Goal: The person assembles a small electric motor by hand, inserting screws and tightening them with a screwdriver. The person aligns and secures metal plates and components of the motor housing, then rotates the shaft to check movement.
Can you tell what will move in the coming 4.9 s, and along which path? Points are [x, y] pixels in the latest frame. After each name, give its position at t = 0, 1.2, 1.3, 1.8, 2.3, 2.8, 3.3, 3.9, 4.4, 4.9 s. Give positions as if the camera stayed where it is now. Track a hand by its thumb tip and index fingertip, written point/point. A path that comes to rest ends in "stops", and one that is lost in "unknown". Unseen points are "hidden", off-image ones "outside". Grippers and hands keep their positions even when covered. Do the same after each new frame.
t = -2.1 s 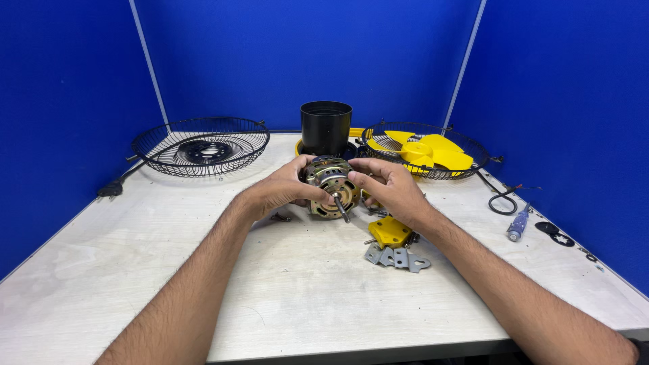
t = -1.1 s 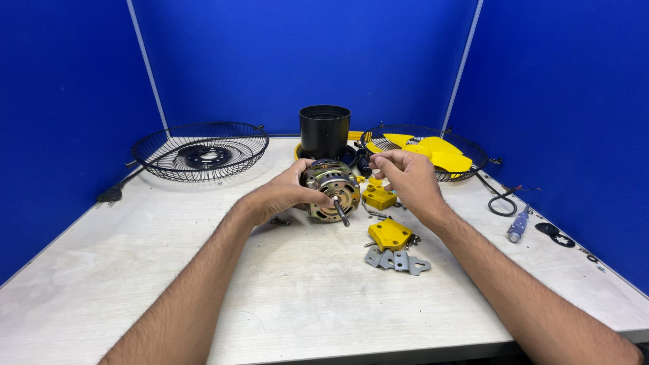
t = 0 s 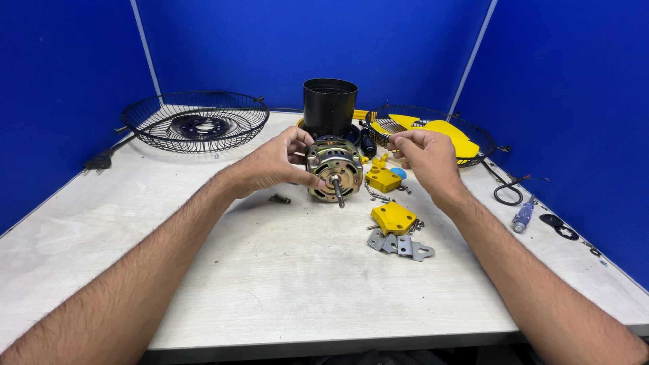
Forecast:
metal electric motor: [334, 168] [322, 163] [322, 163] [322, 162] [322, 163] [321, 163] [324, 164] stops
long metal screw: [380, 199] [380, 199] [380, 199] [377, 197] [378, 177] [370, 162] [360, 153] [355, 153] [349, 153] [347, 151]
left hand: [322, 188]/[315, 145] [310, 184]/[298, 144] [310, 184]/[299, 145] [313, 185]/[299, 147] [313, 185]/[300, 147] [309, 181]/[301, 142] [319, 180]/[300, 148] [335, 173]/[326, 134] [345, 172]/[332, 138] [353, 170]/[335, 140]
right hand: [398, 139]/[392, 139] [390, 186]/[390, 167] [394, 185]/[395, 165] [379, 199]/[385, 195] [382, 180]/[388, 186] [378, 162]/[378, 160] [369, 156]/[368, 152] [364, 159]/[364, 156] [359, 156]/[359, 154] [355, 154]/[354, 154]

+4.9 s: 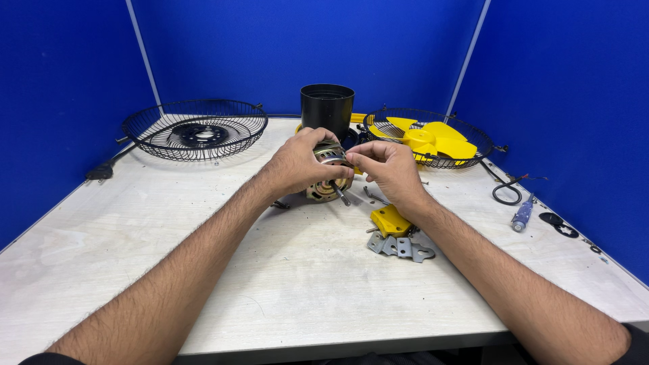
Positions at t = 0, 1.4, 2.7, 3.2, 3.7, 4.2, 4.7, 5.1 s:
metal electric motor: [327, 170] [323, 171] [323, 172] [314, 171] [273, 166] [264, 167] stops
yellow plastic cover with holes: hidden [390, 219] [400, 186] [398, 190] [402, 191] [403, 192] [420, 211] [420, 211]
yellow plastic mounting block: [387, 176] [387, 176] [387, 176] [387, 176] [387, 176] [387, 176] [388, 188] [405, 154]
left hand: [350, 174]/[332, 145] [340, 154]/[335, 150] [347, 177]/[338, 149] [333, 173]/[328, 147] [285, 172]/[292, 141] [266, 175]/[284, 141] stops
right hand: [352, 158]/[351, 158] [395, 220]/[374, 194] [394, 203]/[387, 174] [398, 205]/[385, 182] [402, 205]/[388, 181] [399, 182]/[400, 164] [392, 197]/[393, 176] [410, 147]/[410, 160]

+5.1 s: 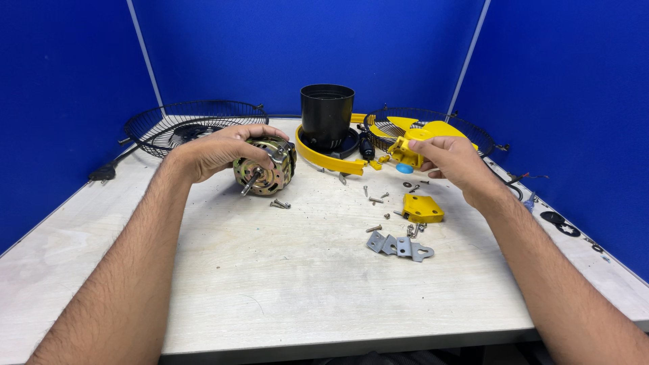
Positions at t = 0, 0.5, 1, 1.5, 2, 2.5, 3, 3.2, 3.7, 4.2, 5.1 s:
yellow plastic cover with holes: [423, 209] [423, 209] [421, 210] [447, 202] stops
yellow plastic mounting block: [408, 152] [398, 179] [394, 180] [394, 180] [403, 171] [426, 167] [423, 173] [422, 173] [429, 179] stops
black power cord: [509, 187] [509, 187] [509, 187] [509, 187] [509, 187] [509, 187] [509, 187] [509, 187] [509, 187] [480, 168] [474, 192]
right hand: [412, 145]/[413, 158] [400, 186]/[404, 175] [397, 210]/[407, 194] [431, 190]/[431, 179] [393, 184]/[401, 167] [419, 176]/[428, 168] [417, 181]/[426, 161] [414, 179]/[423, 159] [489, 171]/[488, 165] [470, 174]/[479, 168] [472, 178]/[473, 178]

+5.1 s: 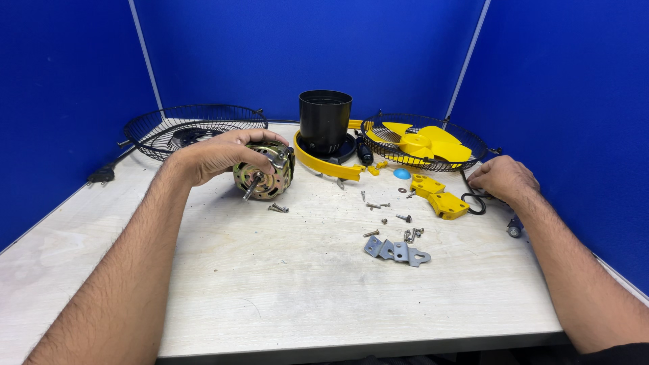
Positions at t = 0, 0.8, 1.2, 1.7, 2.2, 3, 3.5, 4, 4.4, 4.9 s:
black wire fan grille holding yellow blade: [424, 142] [424, 142] [424, 142] [424, 142] [424, 142] [423, 142] [422, 119] [422, 140] stops
small metal nut: hidden hidden [352, 176] [359, 198] [352, 195] [348, 208] stops
right hand: [472, 184]/[473, 183] [430, 154]/[434, 151] [358, 177]/[355, 175] [362, 198]/[364, 196] [356, 196]/[356, 195] [426, 164]/[432, 160] [445, 117]/[451, 114] [418, 161]/[422, 150] [374, 182]/[376, 173] [370, 175]/[356, 156]

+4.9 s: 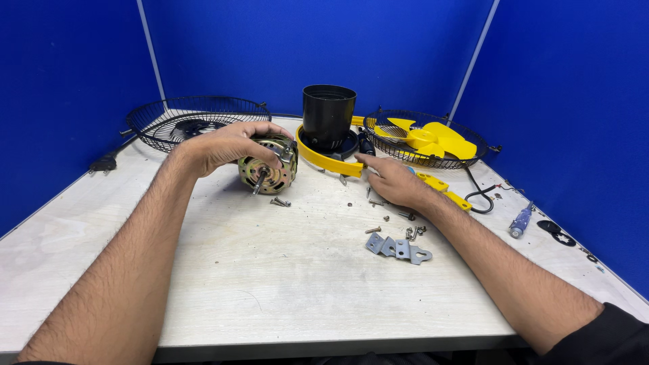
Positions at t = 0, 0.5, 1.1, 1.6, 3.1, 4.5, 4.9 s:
metal electric motor: [268, 164] [271, 165] [291, 170] [308, 177] stops
small metal nut: [350, 204] [350, 204] [350, 204] [347, 161] [340, 157] hidden hidden
left hand: [277, 168]/[288, 140] [278, 170]/[288, 140] [299, 176]/[309, 145] [327, 169]/[327, 154] [328, 165]/[331, 153] [332, 178]/[318, 152] [334, 178]/[317, 148]
right hand: [372, 172]/[358, 153] [370, 178]/[368, 175] [352, 203]/[353, 200] [353, 163]/[352, 164] [345, 157]/[341, 157] [356, 158]/[354, 156] [394, 155]/[389, 152]

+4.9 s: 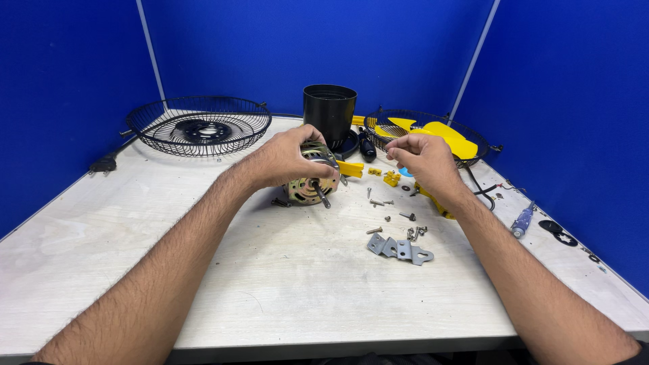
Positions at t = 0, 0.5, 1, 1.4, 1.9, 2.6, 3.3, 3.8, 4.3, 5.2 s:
black-handled screwdriver: [367, 146] [367, 146] [367, 146] [365, 148] [373, 154] [387, 154] [380, 168] [382, 169] [393, 163] [385, 182]
left hand: [334, 177]/[317, 146] [333, 176]/[318, 149] [331, 171]/[318, 145] [332, 175]/[321, 145] [332, 174]/[320, 146] [332, 173]/[317, 143] [333, 171]/[318, 143] [333, 171]/[318, 144] [333, 171]/[319, 143] [324, 158]/[301, 140]
right hand: [394, 154]/[389, 151] [432, 171]/[432, 167] [390, 170]/[388, 165] [367, 164]/[364, 143] [372, 172]/[379, 165] [385, 165]/[396, 156] [390, 174]/[389, 182] [391, 180]/[391, 175] [404, 172]/[408, 177] [382, 181]/[387, 189]

